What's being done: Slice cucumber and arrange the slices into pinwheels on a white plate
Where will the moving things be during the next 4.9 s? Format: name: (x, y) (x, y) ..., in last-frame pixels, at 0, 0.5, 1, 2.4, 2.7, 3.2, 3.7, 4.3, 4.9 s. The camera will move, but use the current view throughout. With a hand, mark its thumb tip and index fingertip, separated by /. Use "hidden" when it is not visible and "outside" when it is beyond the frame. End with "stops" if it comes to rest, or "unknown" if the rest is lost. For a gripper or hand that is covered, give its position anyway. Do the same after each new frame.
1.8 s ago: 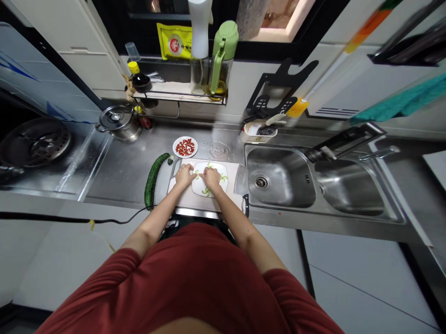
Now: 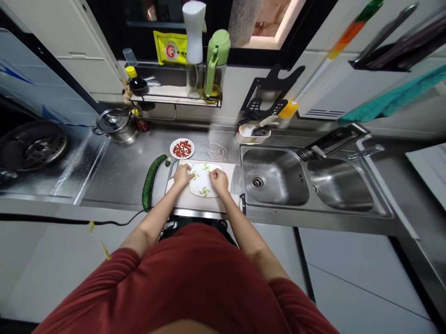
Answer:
small red chili piece: hidden hidden hidden hidden (181, 142) (201, 146) (204, 147) (209, 163) (207, 165)
left hand: (194, 175)/(190, 170) (186, 171)/(185, 169) (183, 170)/(182, 167) (178, 148)/(178, 148) (181, 142)/(181, 143) (201, 147)/(199, 147) (202, 148)/(202, 149) (200, 164)/(200, 162) (205, 166)/(204, 164)
right hand: (212, 172)/(212, 176) (218, 177)/(217, 179) (220, 183)/(218, 184) (221, 183)/(220, 185) (220, 181)/(219, 183) (208, 151)/(207, 152) (206, 150)/(205, 151) (210, 165)/(210, 166) (209, 166)/(209, 168)

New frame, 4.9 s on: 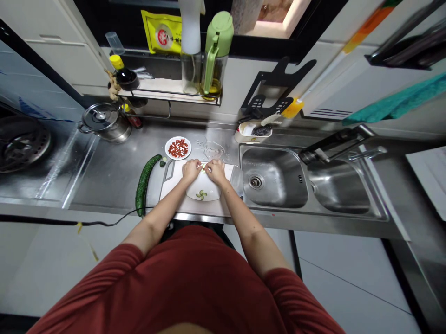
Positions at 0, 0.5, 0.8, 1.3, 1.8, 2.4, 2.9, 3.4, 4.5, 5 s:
left hand: (201, 167)/(201, 165) (203, 168)/(201, 166) (203, 168)/(201, 166) (203, 168)/(201, 166) (201, 167)/(200, 166) (199, 175)/(199, 172) (178, 159)/(178, 157) (168, 150)/(169, 150) (169, 150)/(168, 150) (170, 146)/(170, 147)
right hand: (206, 168)/(206, 169) (206, 168)/(207, 169) (207, 168)/(207, 169) (206, 168)/(207, 169) (210, 167)/(210, 168) (210, 180)/(209, 181) (216, 187)/(214, 187) stops

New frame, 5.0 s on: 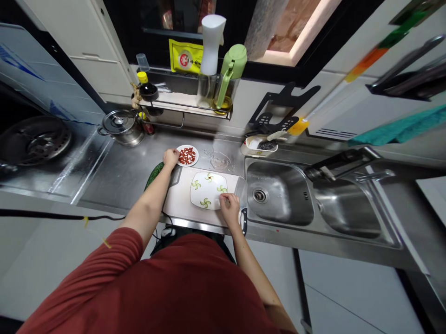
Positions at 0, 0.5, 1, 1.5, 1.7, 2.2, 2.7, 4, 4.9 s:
small red chili piece: hidden hidden (215, 173) (218, 175) (219, 177) (225, 187) stops
right hand: (223, 197)/(221, 198) (220, 190)/(218, 191) (219, 175)/(218, 176) (220, 177)/(219, 178) (221, 178)/(220, 179) (228, 186)/(227, 187) (224, 189)/(224, 191) stops

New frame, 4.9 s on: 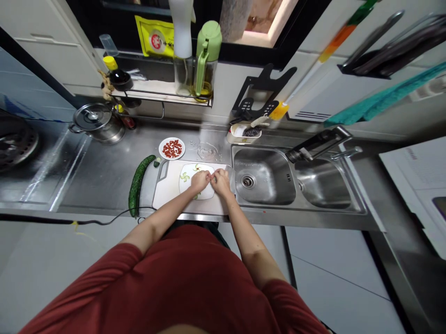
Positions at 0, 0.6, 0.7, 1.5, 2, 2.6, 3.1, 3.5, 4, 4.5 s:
left hand: (209, 177)/(210, 178) (209, 176)/(211, 175) (208, 176)/(211, 175) (167, 157)/(169, 156) (164, 153)/(165, 153) (167, 153)/(166, 152) (168, 147)/(166, 148) (169, 151)/(171, 150) (165, 153)/(169, 152) (165, 154)/(166, 153)
right hand: (212, 178)/(212, 179) (212, 176)/(211, 176) (212, 176)/(211, 176) (213, 185)/(211, 185) (214, 187)/(212, 186) (207, 188)/(205, 188) stops

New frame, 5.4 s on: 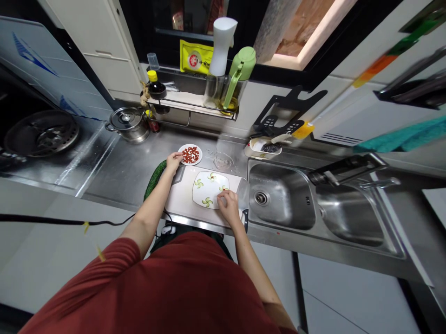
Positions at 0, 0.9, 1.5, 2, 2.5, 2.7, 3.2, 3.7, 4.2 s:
small red chili piece: (183, 155) (208, 170) (212, 178) (214, 187) (209, 200) stops
left hand: (184, 157)/(184, 154) (208, 173)/(206, 168) (212, 179)/(210, 175) (208, 185)/(207, 179) (203, 196)/(204, 193) (204, 199)/(204, 197) stops
right hand: (220, 198)/(218, 198) (216, 178)/(214, 178) (216, 182)/(215, 182) (217, 189)/(216, 190) (211, 201)/(211, 202) stops

